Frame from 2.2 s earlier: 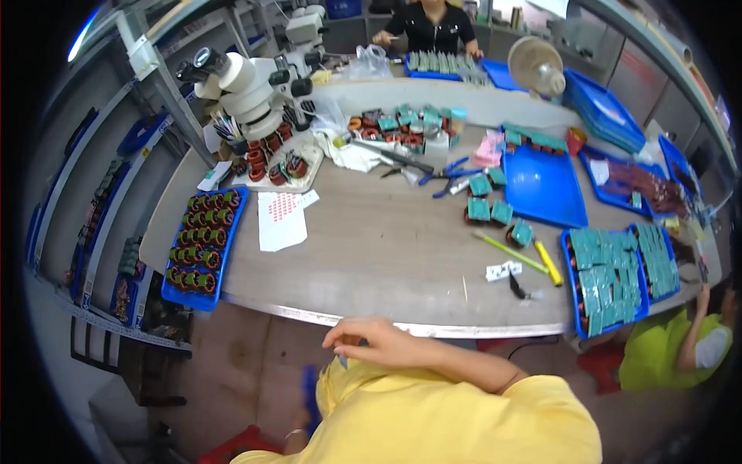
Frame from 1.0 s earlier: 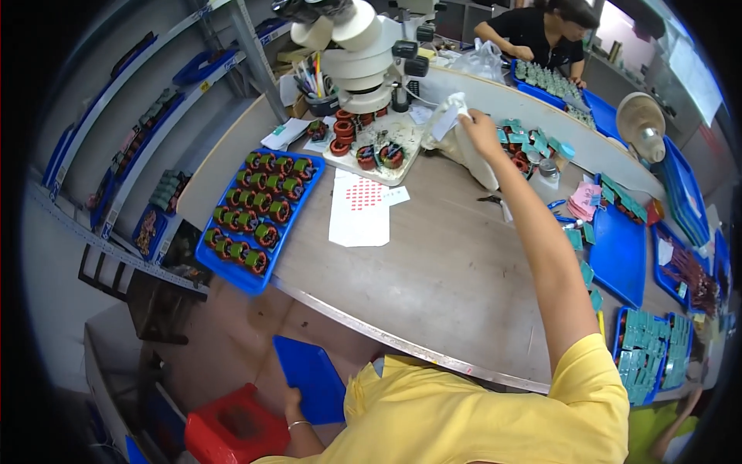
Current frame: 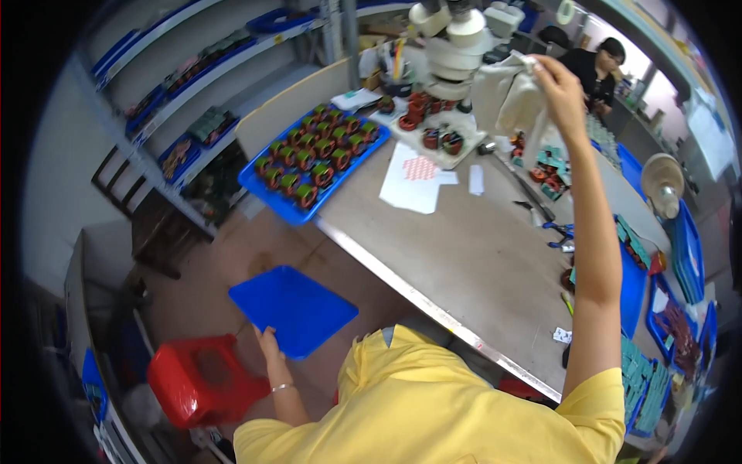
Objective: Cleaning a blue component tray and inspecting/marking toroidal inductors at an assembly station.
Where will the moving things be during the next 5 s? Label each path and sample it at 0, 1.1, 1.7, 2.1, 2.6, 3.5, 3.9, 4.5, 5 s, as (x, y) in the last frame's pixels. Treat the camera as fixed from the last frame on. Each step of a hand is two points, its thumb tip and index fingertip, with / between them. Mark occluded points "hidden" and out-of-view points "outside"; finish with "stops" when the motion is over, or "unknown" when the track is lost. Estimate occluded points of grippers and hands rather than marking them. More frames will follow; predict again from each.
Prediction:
blue plastic tray: (292, 310) (297, 307) (254, 305) (241, 313) (288, 315) (243, 295) (189, 306) (420, 238) (479, 260)
white cloth: (514, 102) (262, 282) (285, 327) (310, 297) (242, 248) (340, 311) (312, 285) (343, 231) (369, 189)
left hand: (274, 331)/(259, 313) (275, 346)/(262, 332) (238, 345)/(228, 337) (237, 344)/(226, 336) (277, 360)/(247, 343) (244, 346)/(219, 327) (191, 356)/(170, 350) (343, 227)/(345, 200) (443, 214)/(456, 187)
right hand: (535, 66)/(529, 60) (250, 293)/(223, 286) (286, 359)/(269, 362) (305, 320)/(288, 310) (227, 301)/(206, 287) (314, 333)/(308, 321) (324, 257)/(322, 239) (538, 241)/(527, 230) (591, 337)/(594, 333)

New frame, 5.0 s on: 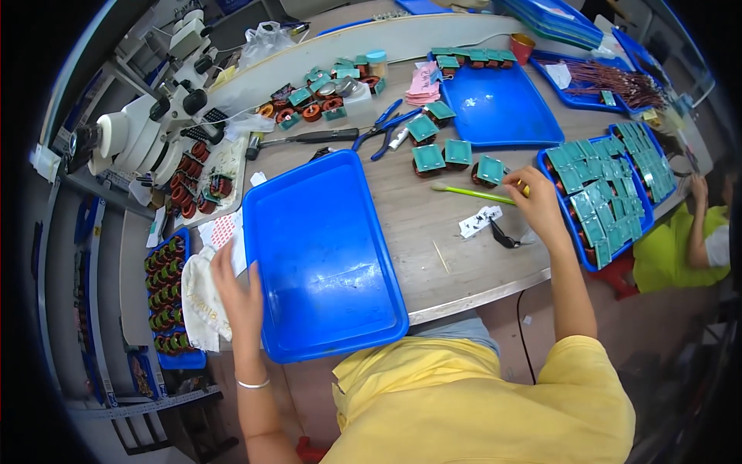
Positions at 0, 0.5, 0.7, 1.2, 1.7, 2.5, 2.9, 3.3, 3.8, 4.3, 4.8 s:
black pointed tool: (502, 235) (500, 236) (497, 238) (499, 183) (424, 155) (448, 199) (476, 132) (463, 157) (454, 168) (479, 183) (473, 210)
copper toroidal inductor with green board: (428, 160) (423, 158) (414, 157) (397, 205) (405, 223) (415, 241) (393, 222) (389, 225) (398, 231) (401, 231) (416, 232)
left hand: (250, 265)/(231, 238) (428, 172)/(415, 136) (425, 165)/(414, 139) (418, 235)/(405, 186) (425, 259)/(401, 198) (422, 277)/(389, 195) (393, 226)/(383, 194) (409, 256)/(385, 196) (409, 266)/(390, 195) (410, 268)/(394, 200) (432, 270)/(409, 201)
right hand: (511, 189)/(511, 183) (502, 255)/(508, 233) (503, 252)/(506, 237) (507, 201)/(507, 183) (432, 245)/(421, 174) (458, 297)/(419, 226) (482, 173)/(467, 166) (464, 167)/(454, 157) (473, 171)/(460, 150) (487, 191)/(487, 172) (476, 229)/(479, 202)

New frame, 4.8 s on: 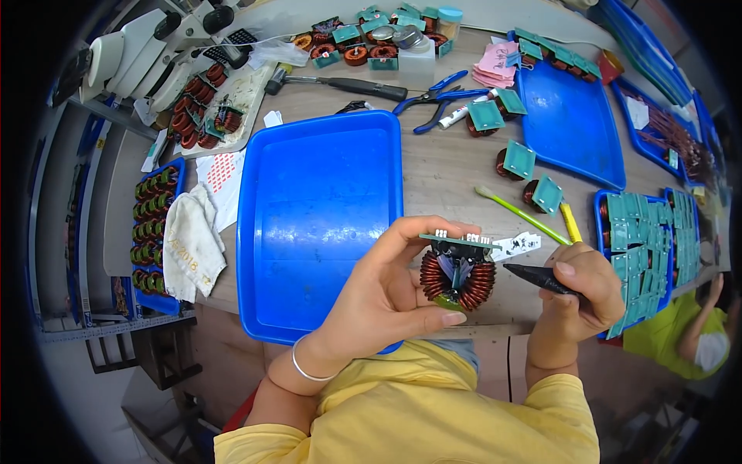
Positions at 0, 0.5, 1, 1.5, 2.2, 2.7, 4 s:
black pointed tool: (539, 277) (529, 285) (520, 281) (517, 278) (517, 275) (516, 278) (529, 259)
right hand: (531, 298)/(549, 269) (508, 304)/(537, 278) (502, 295)/(528, 275) (499, 294)/(526, 277) (507, 288)/(523, 268) (505, 287)/(522, 268) (522, 274)/(538, 250)

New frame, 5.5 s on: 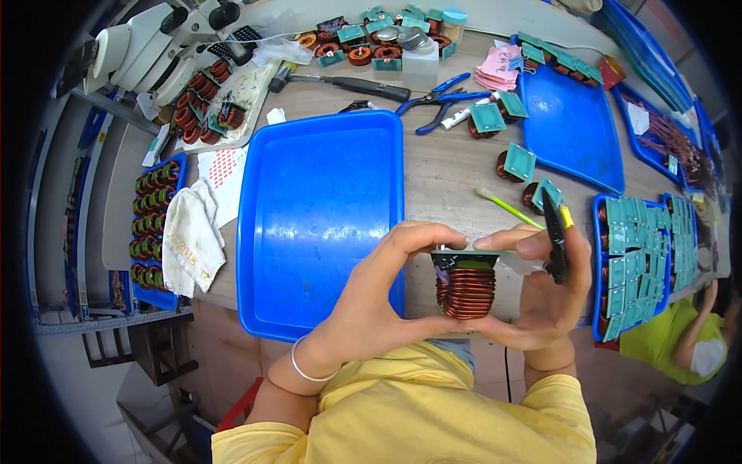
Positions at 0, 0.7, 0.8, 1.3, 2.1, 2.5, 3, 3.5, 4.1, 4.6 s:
black pointed tool: (555, 238) (552, 202) (538, 201) (551, 213) (539, 220) (571, 252) (563, 272) (543, 269) (521, 266) (518, 264)
copper toroidal inductor with green board: (466, 283) (435, 251) (440, 254) (472, 268) (484, 279) (472, 276) (471, 277) (470, 271) stops
left hand: (460, 324)/(460, 233) (465, 309)/(420, 195) (469, 317)/(431, 185) (478, 330)/(451, 206) (481, 340)/(457, 223) (478, 334)/(448, 234) (473, 336)/(443, 229) (475, 319)/(450, 230) stops
right hand: (454, 327)/(568, 222) (502, 307)/(564, 184) (481, 303)/(546, 190) (468, 328)/(560, 203) (471, 330)/(544, 212) (531, 321)/(573, 240) (580, 290)/(569, 260) (525, 292)/(554, 263) (510, 277)/(531, 259) (509, 276)/(530, 264)

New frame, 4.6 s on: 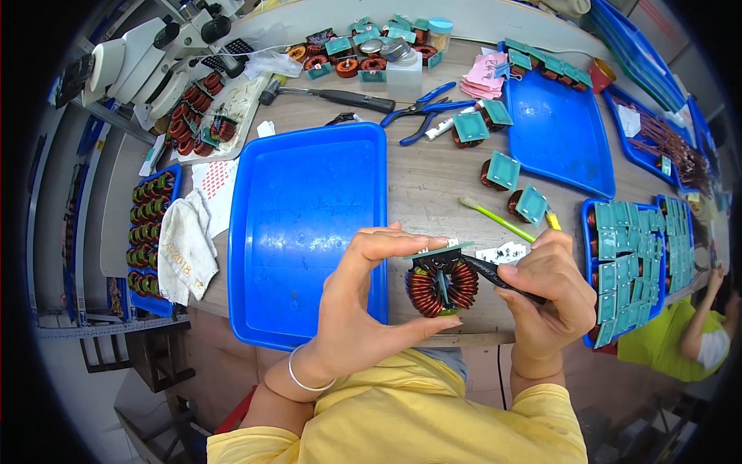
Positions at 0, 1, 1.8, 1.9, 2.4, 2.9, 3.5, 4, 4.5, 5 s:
black pointed tool: (493, 274) (491, 273) (492, 268) (490, 271) (486, 276) (489, 274) (486, 270) (484, 267) (476, 278) (541, 232)
copper toroidal inductor with green board: (442, 281) (440, 279) (440, 282) (440, 281) (439, 283) (436, 284) (435, 283) (436, 279) (432, 277) (445, 248)
left hand: (451, 324)/(423, 245) (451, 323)/(423, 243) (447, 326)/(419, 239) (445, 327)/(419, 238) (445, 329)/(419, 239) (447, 331)/(418, 244) (449, 319)/(426, 248) (454, 317)/(424, 244) (455, 311)/(420, 242) (459, 295)/(416, 204)

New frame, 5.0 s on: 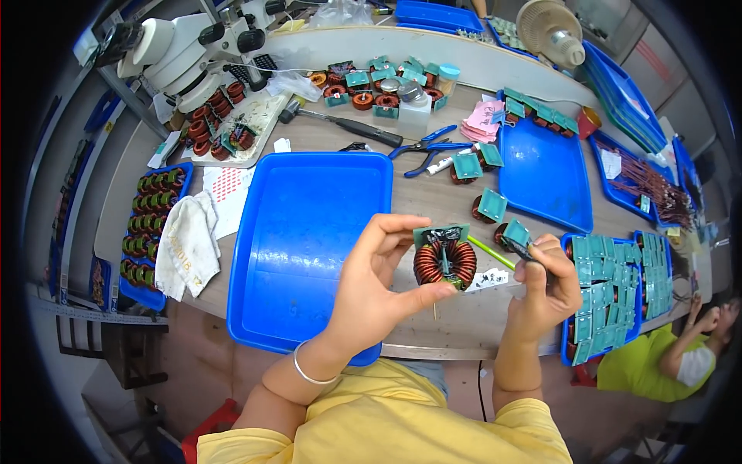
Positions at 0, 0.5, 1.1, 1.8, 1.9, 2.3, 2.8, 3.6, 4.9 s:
black pointed tool: (521, 249) (506, 294) (467, 361) (572, 257) (556, 246) (511, 217) (510, 183) (552, 183) (510, 180)
copper toroidal inductor with green board: (444, 258) (437, 305) (407, 359) (416, 361) (420, 345) (412, 312) (356, 245) (282, 183) (253, 193)
left hand: (454, 296)/(423, 222) (456, 335)/(423, 254) (445, 365)/(408, 291) (438, 382)/(429, 260) (440, 376)/(428, 257) (425, 353)/(421, 261) (360, 261)/(346, 215) (283, 199)/(280, 169) (386, 248)/(392, 215)
right hand: (516, 264)/(526, 256) (503, 308)/(518, 296) (462, 359)/(487, 353) (433, 374)/(581, 228) (436, 362)/(565, 221) (450, 327)/(516, 194) (491, 205)/(505, 171) (539, 190)/(551, 170) (483, 222)/(512, 169)

